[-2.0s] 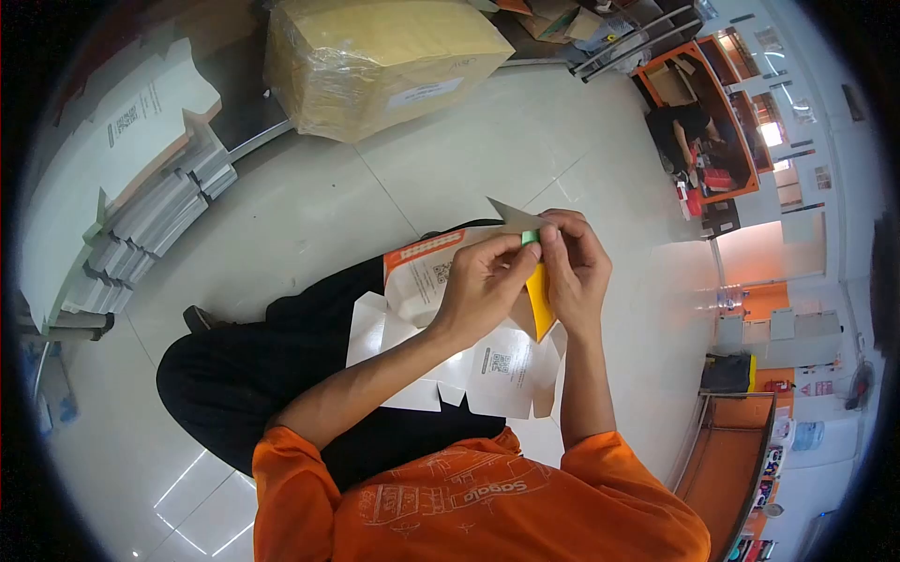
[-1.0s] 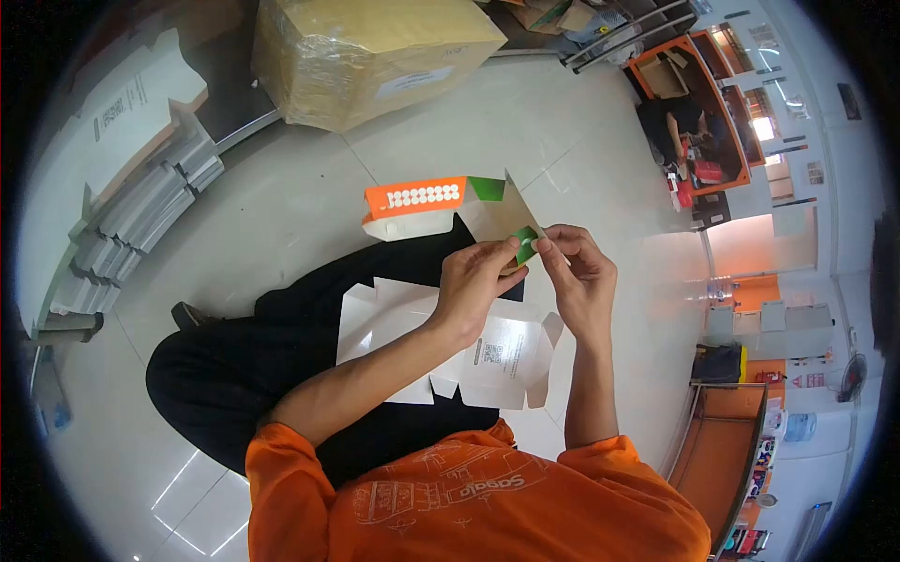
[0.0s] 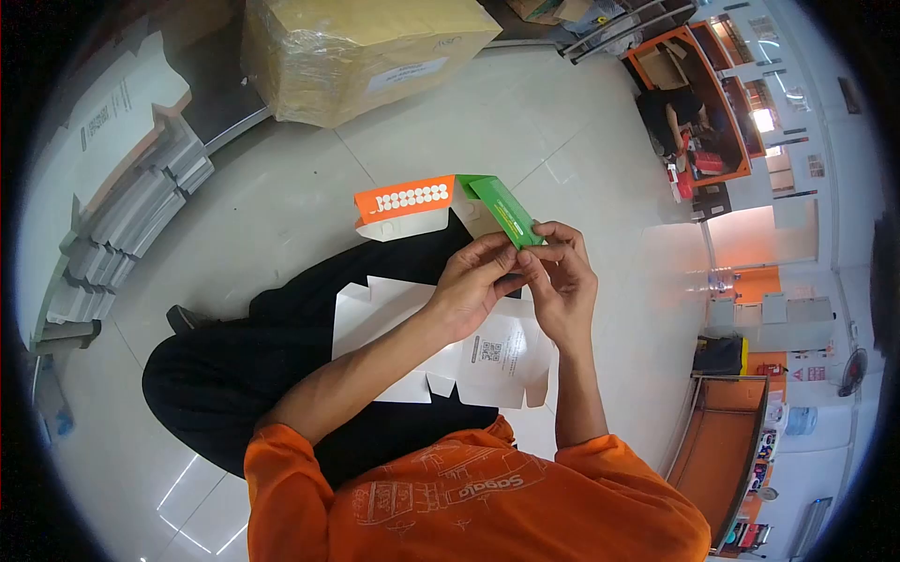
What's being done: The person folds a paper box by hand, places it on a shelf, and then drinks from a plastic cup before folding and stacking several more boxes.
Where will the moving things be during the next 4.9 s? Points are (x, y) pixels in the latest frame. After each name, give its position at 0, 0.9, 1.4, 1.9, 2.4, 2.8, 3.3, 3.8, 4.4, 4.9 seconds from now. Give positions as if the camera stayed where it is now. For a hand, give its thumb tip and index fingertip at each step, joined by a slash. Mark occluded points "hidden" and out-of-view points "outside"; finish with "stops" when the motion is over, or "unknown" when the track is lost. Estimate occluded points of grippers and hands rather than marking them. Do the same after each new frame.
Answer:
printed paper burger box: (461, 204) (475, 235) (476, 232) (470, 249) (467, 250) (457, 246) (452, 255) (483, 224) hidden hidden
left hand: (510, 244)/(521, 234) (502, 229)/(505, 213) (514, 236)/(512, 222) (499, 244)/(505, 222) (500, 243)/(505, 223) (496, 240)/(502, 220) (480, 243)/(488, 223) (506, 228)/(512, 216) (92, 144)/(115, 107) (153, 123)/(180, 92)
right hand: (523, 254)/(524, 248) (518, 223)/(522, 219) (526, 227)/(537, 225) (530, 235)/(534, 237) (528, 233)/(528, 232) (531, 233)/(527, 225) (521, 239)/(525, 234) (522, 220)/(527, 204) unknown

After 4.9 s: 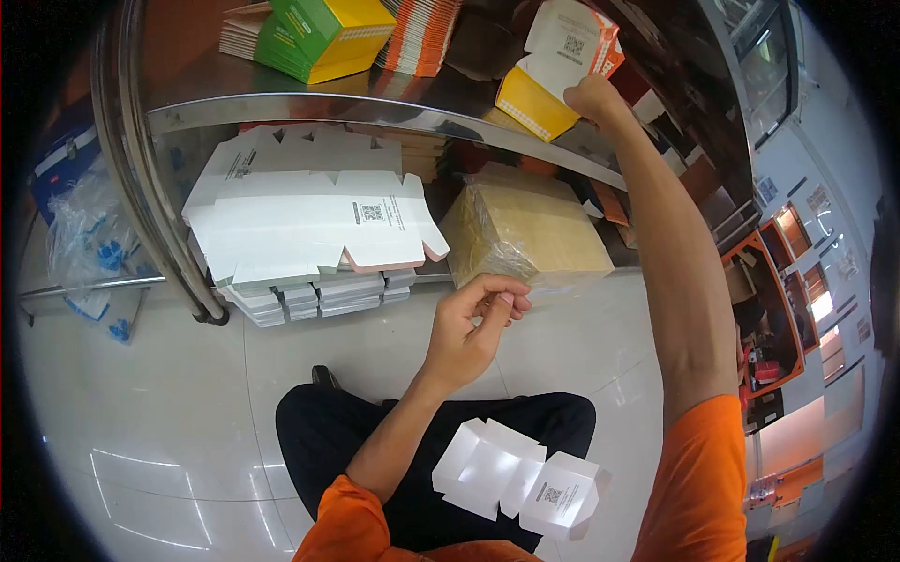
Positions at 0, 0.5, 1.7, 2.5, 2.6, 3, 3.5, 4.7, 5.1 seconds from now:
printed paper burger box: (519, 481) (519, 481) (534, 453) (534, 415) (535, 415) (548, 415) (553, 404) (548, 397) (560, 375)
left hand: (508, 292)/(522, 287) (570, 375)/(575, 365) (590, 415)/(588, 406) (589, 445)/(585, 454) (588, 444)/(586, 452) (592, 440)/(598, 445) (592, 437)/(597, 441) (591, 419)/(593, 418) (596, 397)/(596, 392)
right hand: (573, 86)/(579, 99) (652, 242)/(650, 222) (598, 437)/(594, 423) (598, 438)/(597, 443) (598, 441)/(596, 444) (604, 443)/(599, 444) (599, 446)/(599, 446) (609, 418)/(619, 396) (585, 412)/(599, 404)

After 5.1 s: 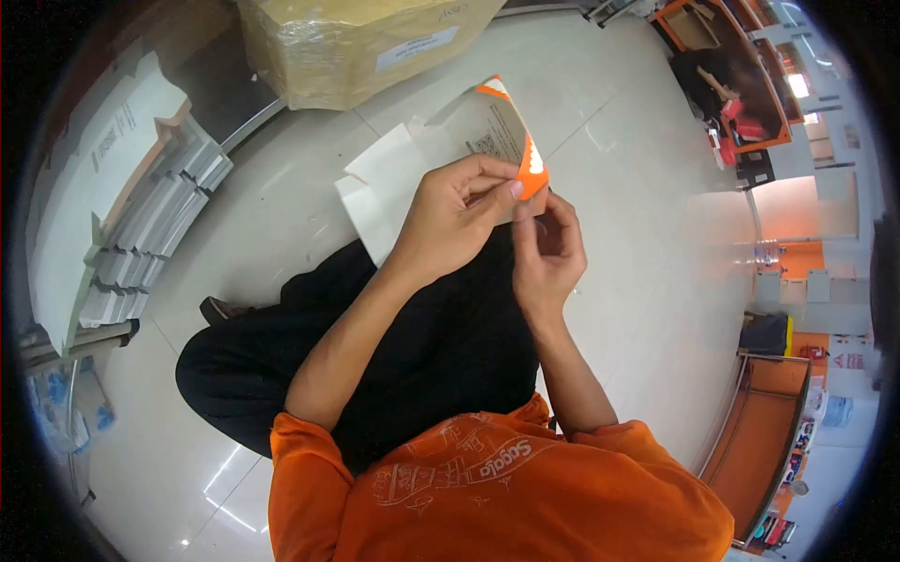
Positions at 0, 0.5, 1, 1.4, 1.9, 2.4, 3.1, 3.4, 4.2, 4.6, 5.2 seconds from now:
printed paper burger box: (443, 162) (433, 137) (437, 128) (427, 134) (418, 132) (439, 162) (446, 135) (440, 177) (431, 183) (430, 178) (427, 217)
left hand: (520, 183)/(522, 172) (487, 161)/(495, 145) (488, 167)/(498, 152) (479, 168)/(492, 153) (469, 159)/(486, 146) (492, 218)/(485, 187) (481, 153)/(483, 148) (510, 178)/(502, 159) (511, 184)/(500, 149) (511, 186)/(501, 148) (470, 199)/(463, 159)
right hand: (517, 209)/(536, 189) (510, 166)/(523, 157) (512, 169)/(530, 170) (505, 193)/(524, 181) (478, 183)/(504, 171) (494, 95)/(519, 103) (513, 177)/(518, 168) (536, 164)/(527, 167) (535, 175)/(530, 165) (529, 176)/(532, 165) (509, 210)/(525, 202)

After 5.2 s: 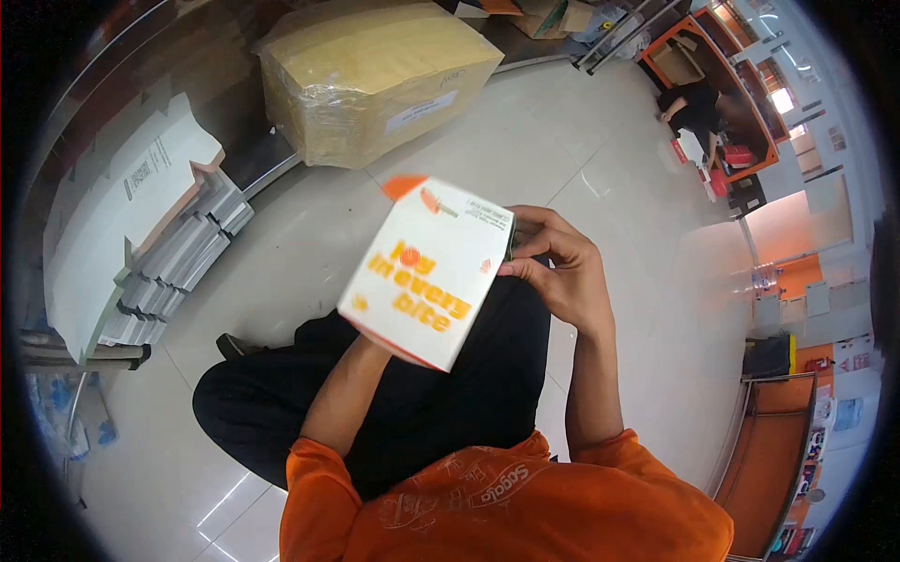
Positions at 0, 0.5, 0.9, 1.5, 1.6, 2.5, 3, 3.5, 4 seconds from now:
printed paper burger box: (433, 270) (513, 284) (511, 294) (532, 300) (528, 299) (518, 299) stops
left hand: (470, 254)/(463, 220) (501, 248)/(508, 228) (539, 266)/(522, 207) (563, 308)/(558, 290) (559, 304)/(552, 289) (550, 283)/(544, 276) (543, 278)/(537, 274) stops
right hand: (502, 263)/(515, 256) (528, 266)/(551, 224) (509, 298)/(559, 256) (575, 286)/(575, 278) (581, 291)/(581, 287) (568, 298)/(566, 294) (557, 292)/(557, 287) (559, 300)/(561, 295) (565, 300)/(565, 297)

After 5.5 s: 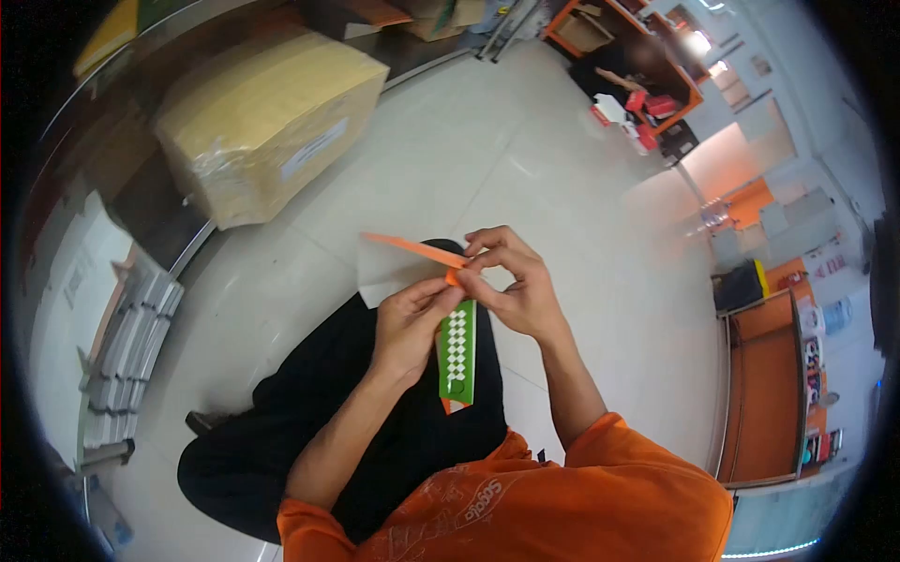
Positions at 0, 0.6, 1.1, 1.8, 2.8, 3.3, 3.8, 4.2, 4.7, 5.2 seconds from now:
printed paper burger box: (439, 306) (439, 305) (436, 308) (445, 317) (447, 326) (434, 324) (452, 338) (458, 341) (466, 339) (447, 334)
left hand: (455, 287)/(463, 276) (449, 282)/(458, 273) (442, 278)/(449, 264) (417, 253)/(428, 250) (411, 243)/(420, 249) (450, 277)/(450, 252) (413, 253)/(415, 275) (466, 290)/(465, 285) (459, 281)/(467, 282) (454, 278)/(467, 275)
right hand: (464, 272)/(475, 269) (464, 283)/(466, 275) (457, 277)/(457, 279) (473, 273)/(456, 224) (451, 290)/(440, 261) (452, 299)/(457, 268) (460, 319)/(442, 278) (473, 269)/(466, 244) (478, 284)/(476, 266) (473, 288)/(472, 280)

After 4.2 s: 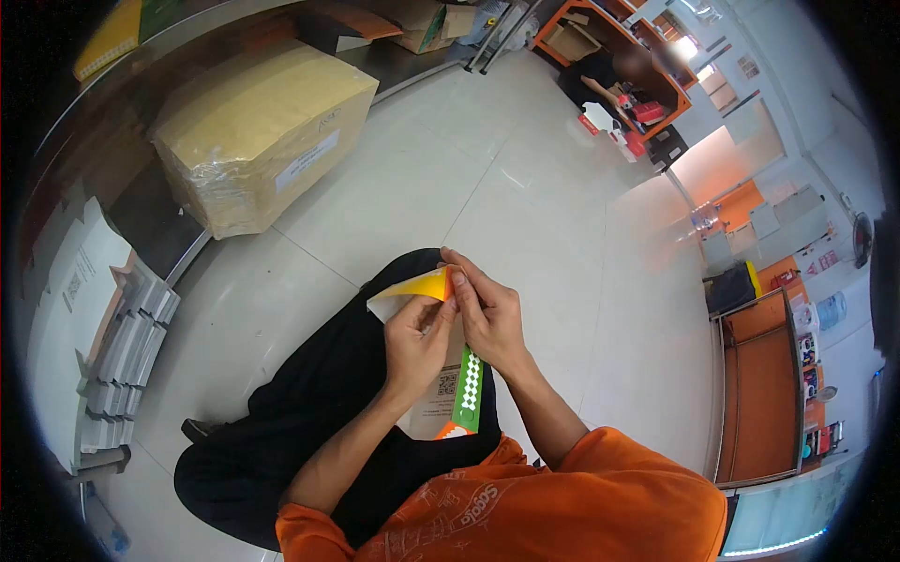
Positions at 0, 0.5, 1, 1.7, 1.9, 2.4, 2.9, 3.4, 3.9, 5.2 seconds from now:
printed paper burger box: (443, 344) (451, 343) (432, 337) (443, 329) (435, 334) (427, 344) (422, 340) (427, 341) (444, 341) (424, 361)
left hand: (450, 295)/(449, 291) (442, 287)/(451, 287) (438, 283)/(450, 280) (436, 282)/(449, 276) (439, 282)/(446, 276) (444, 292)/(445, 286) (431, 291)/(443, 279) (438, 294)/(443, 282) (425, 289)/(436, 277) (418, 299)/(415, 296)
right hand: (456, 274)/(449, 250) (462, 289)/(459, 272) (457, 293)/(456, 285) (461, 278)/(463, 265) (454, 279)/(457, 266) (452, 292)/(452, 285) (451, 292)/(446, 276) (447, 301)/(455, 297) (490, 295)/(473, 263) (447, 277)/(439, 269)

